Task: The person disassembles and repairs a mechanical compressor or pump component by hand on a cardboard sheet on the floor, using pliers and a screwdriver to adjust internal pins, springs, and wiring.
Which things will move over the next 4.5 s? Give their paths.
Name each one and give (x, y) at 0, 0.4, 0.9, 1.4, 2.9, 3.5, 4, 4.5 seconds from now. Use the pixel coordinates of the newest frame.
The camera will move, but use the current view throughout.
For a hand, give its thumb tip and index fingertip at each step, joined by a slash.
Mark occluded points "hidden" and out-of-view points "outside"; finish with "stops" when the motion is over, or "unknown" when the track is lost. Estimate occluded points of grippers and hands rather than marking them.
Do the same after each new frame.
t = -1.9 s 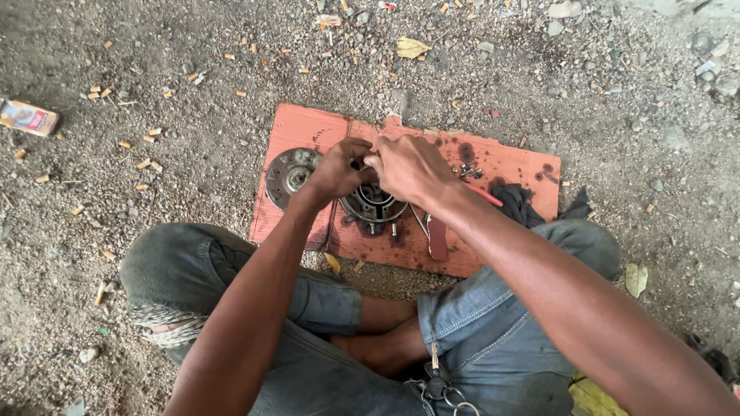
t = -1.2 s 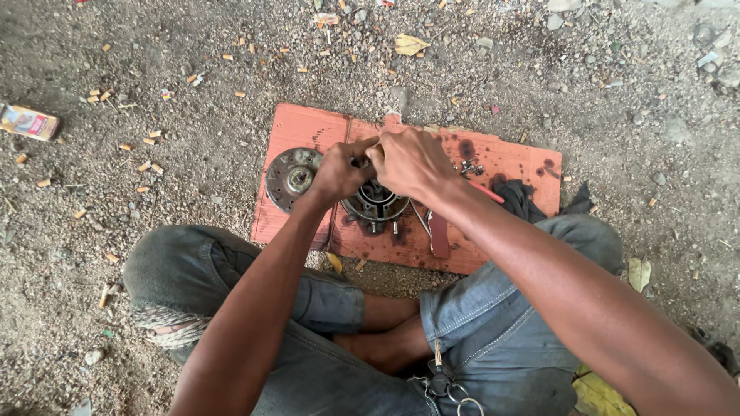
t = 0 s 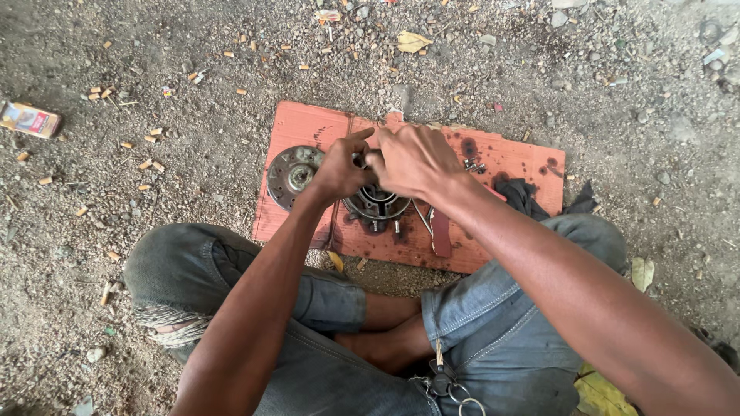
left hand: (379, 179)/(373, 170) (385, 176)/(380, 167) (384, 175)/(378, 169) (380, 176)/(375, 164) (361, 179)/(366, 169) (369, 174)/(369, 172) (400, 188)/(404, 178) (385, 187)/(370, 161)
right hand: (388, 160)/(397, 145) (411, 162)/(388, 164) (395, 158)/(371, 153) (397, 163)/(383, 162) (449, 177)/(455, 182) (438, 185)/(448, 176) (413, 185)/(404, 185) (442, 148)/(443, 143)

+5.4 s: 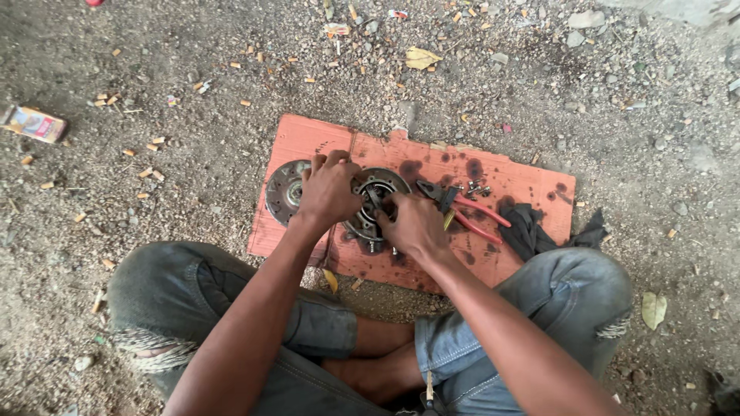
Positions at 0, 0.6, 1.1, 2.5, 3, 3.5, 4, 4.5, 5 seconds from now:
dark cloth rag: (532, 232) (532, 232) (532, 232) (532, 232) (532, 232) (532, 232) (559, 239) (461, 195) (504, 200)
small black pump vane: (375, 200) (398, 201) (423, 202) (407, 186) (394, 180) (381, 174) (382, 173) (405, 195) (415, 194)
left hand: (353, 199)/(362, 179) (347, 203)/(360, 183) (390, 189)/(397, 174) (401, 189)/(407, 193) (385, 186)/(390, 189) (375, 180)/(379, 180) (377, 179)/(378, 179) (398, 202)/(404, 195) (412, 206)/(415, 202)
right hand: (381, 214)/(388, 204) (386, 202)/(394, 208) (436, 196)/(425, 210) (416, 196)/(416, 185) (414, 198)/(414, 194) (459, 178)/(459, 175) (503, 203)/(531, 209) (493, 183)/(486, 175) (419, 198)/(415, 191)

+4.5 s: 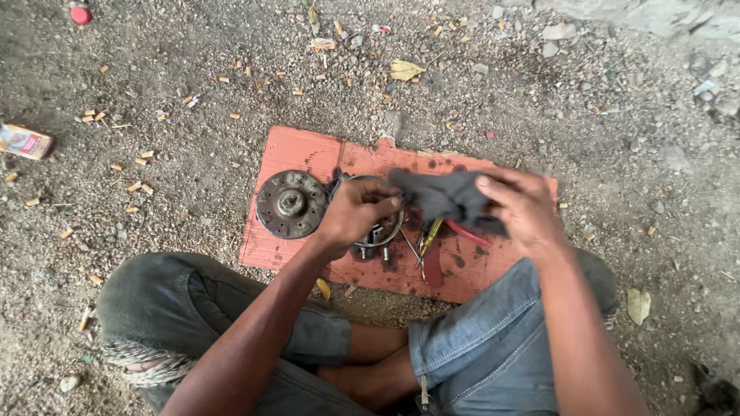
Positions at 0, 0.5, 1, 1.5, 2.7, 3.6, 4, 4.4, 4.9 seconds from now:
yellow-handled screwdriver: (430, 236) (430, 236) (430, 236) (430, 236) (430, 236) (430, 236) (436, 226) (439, 197) (396, 175)
dark cloth rag: (453, 196) (494, 201) (500, 202) (494, 203) (453, 201) (504, 228) stops
small black pump vane: (399, 199) (408, 198) (410, 198) (409, 200) hidden (335, 184) (338, 182) hidden hidden
left hand: (393, 206)/(398, 199) (406, 210)/(408, 206) (398, 209)/(401, 201) (406, 210)/(409, 206) (380, 196)/(387, 188) (337, 165)/(326, 163) (340, 166)/(330, 164) (343, 181)/(319, 175) (348, 180)/(329, 177)
right hand: (482, 186)/(476, 178) (412, 202)/(408, 195) (432, 183)/(432, 177) (413, 199)/(412, 192) (454, 176)/(457, 180) (430, 250)/(443, 240) (415, 236)/(440, 250) (440, 199)/(435, 202) (391, 185)/(389, 185)

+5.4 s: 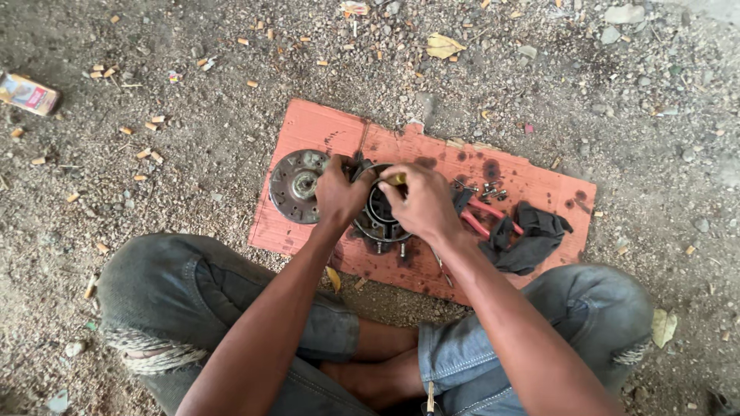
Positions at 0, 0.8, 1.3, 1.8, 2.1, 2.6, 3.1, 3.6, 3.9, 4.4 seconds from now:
yellow-handled screwdriver: (395, 179) (391, 175) (393, 174) (390, 175) (381, 173) (398, 170) (521, 236) (576, 229) (478, 232) (463, 277)
left hand: (369, 173)/(351, 169) (368, 173)/(353, 170) (370, 173)/(354, 170) (367, 175)/(356, 171) (367, 173)/(356, 170) (369, 177)/(358, 172) (420, 207)/(432, 199) (399, 190)/(400, 195) (401, 192)/(415, 161) (391, 171)/(428, 160)
right hand: (388, 186)/(386, 179) (386, 183)/(391, 176) (384, 180)/(388, 171) (381, 170)/(384, 165) (385, 183)/(379, 164) (412, 170)/(410, 149) (483, 181)/(490, 166) (513, 168)/(516, 155) (442, 212)/(453, 198) (470, 231)/(485, 222)

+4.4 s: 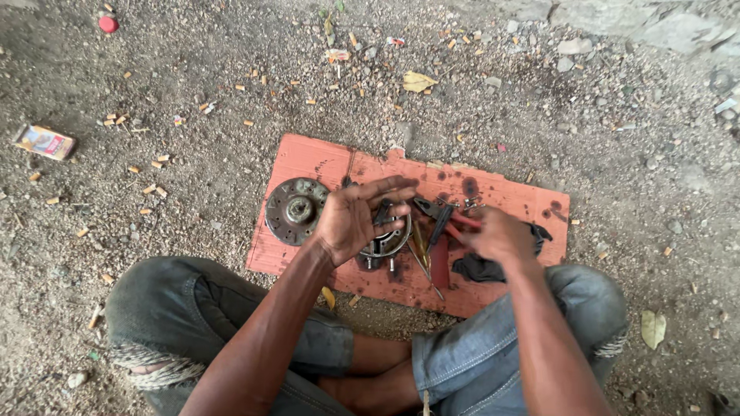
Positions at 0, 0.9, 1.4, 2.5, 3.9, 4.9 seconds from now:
yellow-handled screwdriver: (419, 243) (419, 243) (419, 243) (430, 223) (311, 239) (299, 295)
dark cloth rag: (491, 261) (428, 219) (428, 222) (519, 240) stops
small black pump vane: (382, 213) hidden hidden (390, 196) (416, 201) (420, 190)
left hand: (373, 187)/(407, 176) (399, 195)/(421, 194) (403, 205)/(417, 192) (378, 176)/(395, 168) (408, 204)/(411, 179) (406, 196)/(405, 175)
right hand: (454, 242)/(468, 234) (408, 223)/(407, 208) (420, 199)/(422, 192) (429, 216)/(438, 228) (434, 214)/(430, 197) (433, 220)/(433, 215)

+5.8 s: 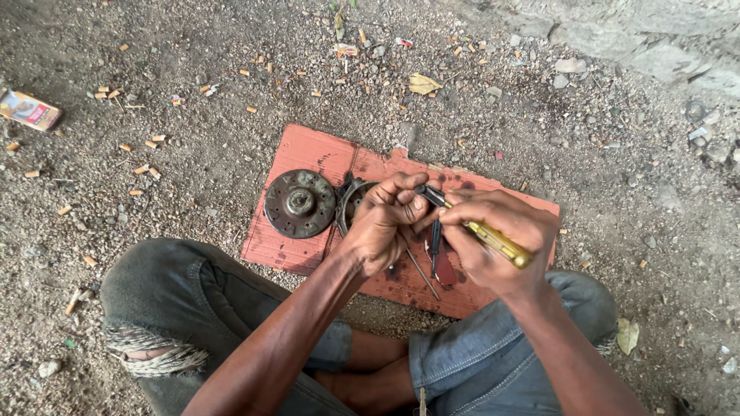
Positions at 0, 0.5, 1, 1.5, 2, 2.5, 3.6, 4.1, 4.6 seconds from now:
yellow-handled screwdriver: (494, 238) (503, 232) (488, 242) (452, 258) (478, 233) (482, 237) (478, 234) (470, 238) (463, 203)
small black pump vane: (430, 194) (434, 194) (428, 194) (417, 187) stops
left hand: (420, 199)/(420, 179) (420, 198)/(425, 174) (415, 194)/(423, 175) (412, 192)/(410, 178) (410, 196)/(408, 179) (412, 193)/(408, 179) (413, 197)/(403, 184) (413, 195)/(405, 186) (407, 192)/(408, 180)
right hand: (449, 214)/(449, 207) (450, 212)/(454, 207) (445, 219)/(447, 215) (420, 219)/(421, 217) (432, 216)/(434, 211) (432, 218)/(435, 215) (429, 215)/(431, 212) (432, 215)/(432, 208) (422, 196)/(428, 195)

